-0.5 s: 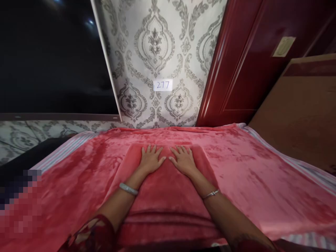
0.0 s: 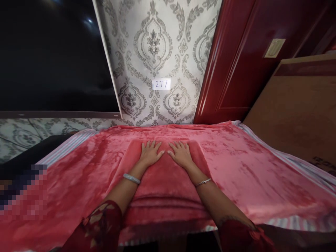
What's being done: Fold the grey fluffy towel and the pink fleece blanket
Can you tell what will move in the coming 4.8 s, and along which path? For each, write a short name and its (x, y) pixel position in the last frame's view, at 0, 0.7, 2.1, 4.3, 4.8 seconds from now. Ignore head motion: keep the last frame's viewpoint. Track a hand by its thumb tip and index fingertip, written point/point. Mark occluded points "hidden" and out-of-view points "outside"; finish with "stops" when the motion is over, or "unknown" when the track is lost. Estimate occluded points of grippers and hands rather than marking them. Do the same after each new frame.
left hand: (164, 152)/(161, 142) (146, 158)/(144, 149) (137, 201)/(143, 183) (121, 173)/(120, 156) (127, 167)/(123, 153)
right hand: (168, 151)/(169, 144) (188, 159)/(189, 150) (189, 208)/(183, 189) unknown

